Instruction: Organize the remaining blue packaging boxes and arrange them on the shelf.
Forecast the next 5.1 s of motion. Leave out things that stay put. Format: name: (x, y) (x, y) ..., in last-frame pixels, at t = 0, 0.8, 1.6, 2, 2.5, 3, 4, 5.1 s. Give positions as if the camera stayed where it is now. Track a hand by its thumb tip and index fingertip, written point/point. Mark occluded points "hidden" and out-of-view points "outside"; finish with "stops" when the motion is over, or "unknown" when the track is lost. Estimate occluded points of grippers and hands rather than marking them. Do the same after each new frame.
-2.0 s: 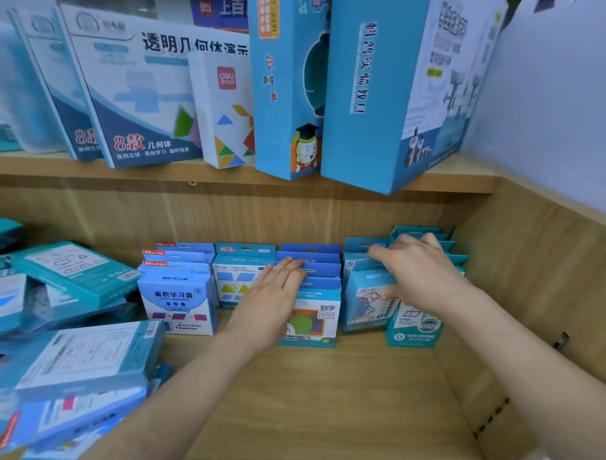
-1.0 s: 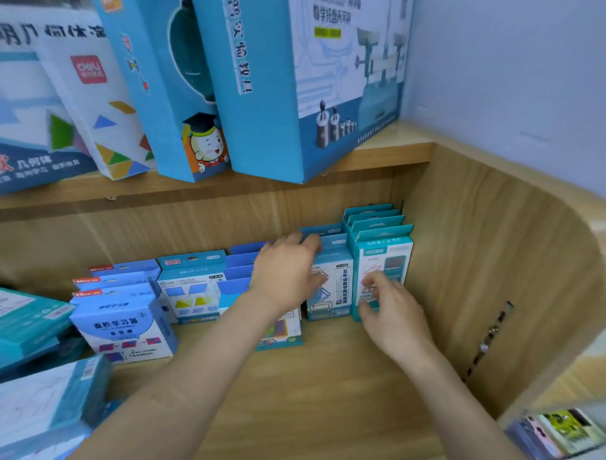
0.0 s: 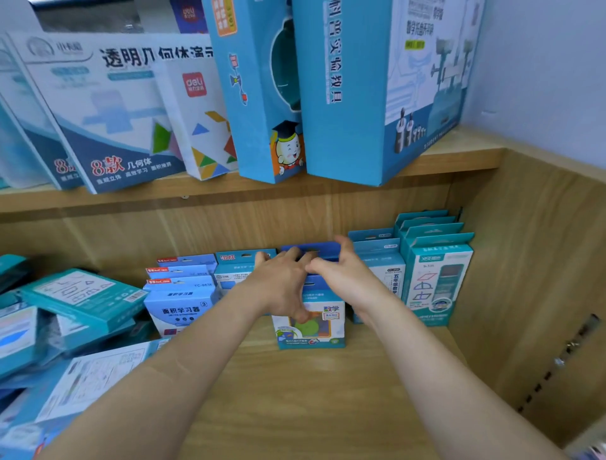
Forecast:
blue Deli math boxes with green circle: (311, 318) (278, 319) (281, 322) (272, 317) stops
light blue box with wireframe cubes: (90, 381) (90, 381) (90, 381) (90, 381) (87, 390) (58, 384) (172, 429) (381, 295)
left hand: (314, 317)/(319, 255) (283, 311)/(277, 249) (264, 315)/(255, 261) (105, 393)/(110, 343) (41, 425)/(87, 357) (19, 397)/(25, 355) outside/(156, 433) (366, 317)/(351, 278)
right hand: (306, 262)/(331, 232) (284, 270)/(298, 255) (291, 285)/(312, 262) (218, 342)/(223, 298) (107, 416)/(111, 356) (125, 391)/(115, 353) (210, 416)/(204, 392) (391, 316)/(422, 276)

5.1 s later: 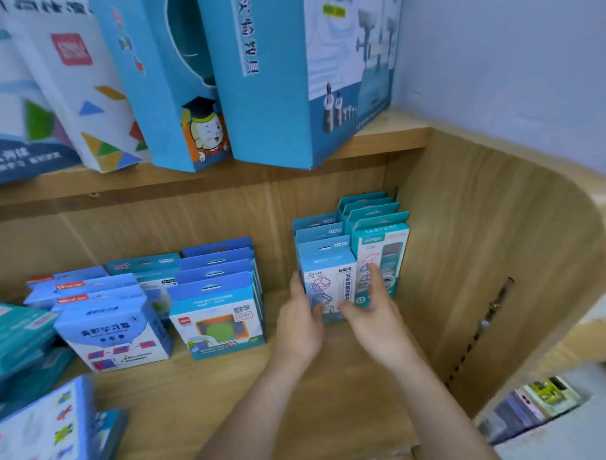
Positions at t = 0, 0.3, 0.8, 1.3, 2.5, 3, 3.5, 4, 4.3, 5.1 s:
light blue box with wireframe cubes: (329, 282) (332, 278) (332, 281) (329, 264) stops
teal and white geometry box: (19, 332) (19, 332) (19, 332) (19, 332) outside outside outside outside (3, 402) (10, 385)
left hand: (317, 305)/(299, 268) (327, 297)/(306, 258) (332, 297)/(315, 259) (264, 320)/(265, 291) outside outside outside outside outside outside
right hand: (340, 301)/(366, 258) (338, 298)/(363, 256) (335, 301)/(347, 260) (309, 297)/(305, 264) outside outside outside outside outside outside

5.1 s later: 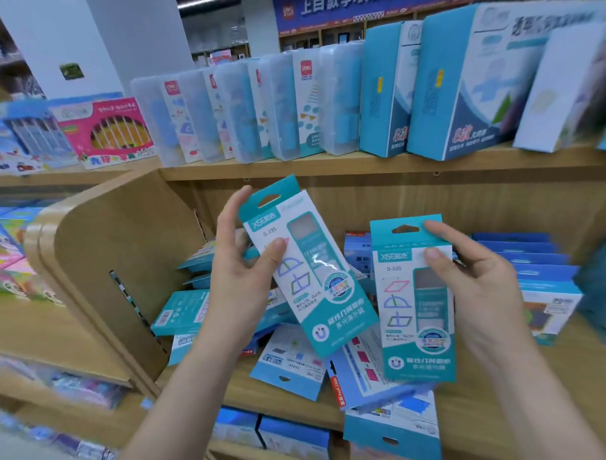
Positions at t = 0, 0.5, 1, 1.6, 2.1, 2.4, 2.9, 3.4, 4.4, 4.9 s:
teal and white geometry box: (415, 302) (487, 328) outside outside outside outside outside outside outside outside
teal and white geometry box: (308, 267) (359, 290) (472, 311) (517, 338) (514, 343) (505, 338) (599, 371) outside outside outside
left hand: (283, 238)/(252, 188) (354, 263)/(335, 207) (501, 311)/(504, 239) (585, 344)/(599, 287) outside/(589, 278) outside outside outside outside outside
right hand: (426, 249)/(427, 222) (498, 275)/(502, 243) outside outside outside outside outside outside outside outside

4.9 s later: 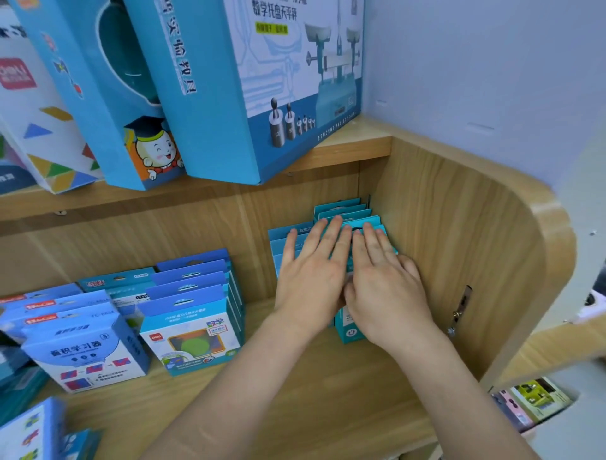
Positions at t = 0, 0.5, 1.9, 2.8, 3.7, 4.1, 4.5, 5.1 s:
periwinkle blue area-learner box: (28, 434) (28, 434) outside (70, 393) (88, 385) (79, 377) (71, 375) (52, 377)
left hand: (346, 270)/(346, 223) (342, 283)/(339, 233) outside outside outside outside outside outside
right hand: (345, 264)/(356, 218) (360, 287)/(364, 237) outside/(61, 452) (22, 422)/(23, 415) (59, 419)/(70, 376) (65, 399)/(77, 365) (79, 387)/(95, 354) (65, 386)/(95, 327)

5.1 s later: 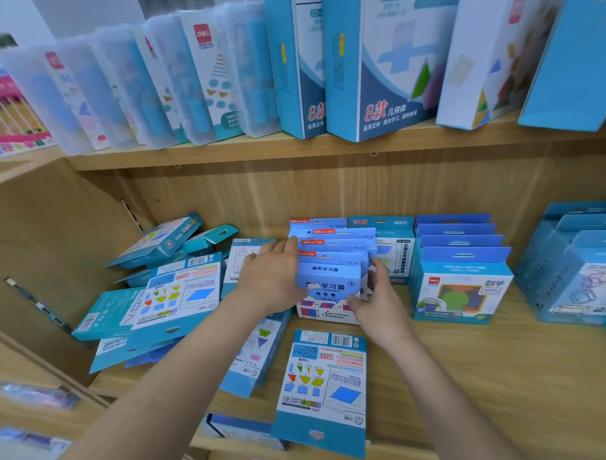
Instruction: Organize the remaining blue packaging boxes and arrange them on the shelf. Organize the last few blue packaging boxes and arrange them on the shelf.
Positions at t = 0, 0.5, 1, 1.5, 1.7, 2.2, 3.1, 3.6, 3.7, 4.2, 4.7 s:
light blue box with wireframe cubes: (246, 259) (250, 247) (214, 240) (274, 286) (362, 293) (569, 309) outside outside stops
teal box with blue and yellow shapes: (323, 389) (323, 389) (323, 389) (323, 389) (323, 389) (323, 389) (323, 389) (323, 389) (323, 389) (323, 389) (426, 376)
left hand: (309, 287)/(297, 240) (238, 238)/(245, 226) (151, 214)/(171, 231) (258, 247)/(255, 265) (325, 274)/(324, 239) (541, 326)/(537, 291) (586, 300)/(558, 256) (525, 373)/(545, 360) (497, 386)/(502, 372) (340, 434)/(379, 395) (413, 379)/(406, 364)
right hand: (350, 297)/(368, 257) (332, 289)/(353, 252) (325, 259)/(362, 221) (282, 325)/(296, 232) (360, 323)/(375, 277) outside outside (592, 363)/outside (543, 371)/(558, 334) (414, 436)/(395, 360) (470, 375)/(442, 356)

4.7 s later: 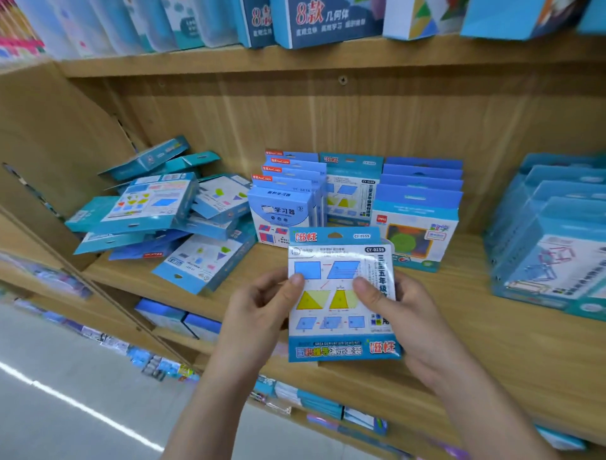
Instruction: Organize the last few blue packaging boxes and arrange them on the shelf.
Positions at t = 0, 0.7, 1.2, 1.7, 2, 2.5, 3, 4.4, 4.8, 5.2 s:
periwinkle blue area-learner box: (280, 216) (280, 216) (291, 212) (287, 220) (279, 216) (250, 261) (263, 239) (266, 212) stops
teal box with blue and yellow shapes: (342, 296) (370, 280) (305, 215) (304, 204) (308, 214) (249, 193) stops
light blue box with solid shapes: (202, 259) (202, 259) (202, 259) (202, 259) (202, 259) (202, 259) (202, 259) (217, 279) (241, 265) (213, 269)
left hand: (303, 281)/(312, 274) (333, 276)/(336, 250) (286, 236)/(301, 173) (283, 210)/(294, 168) (255, 211)/(270, 159) (205, 251)/(212, 221) (231, 235)/(259, 224) (214, 326)/(210, 326) (265, 309)/(260, 306) (184, 244)/(195, 246)
right hand: (356, 285)/(348, 274) (392, 273)/(412, 185) (355, 212)/(317, 191) (340, 182)/(312, 177) (346, 193)/(318, 179) (250, 236)/(248, 198) (290, 193)/(290, 184) (228, 259)/(232, 239) (251, 257)/(248, 248) (199, 288)/(237, 243)

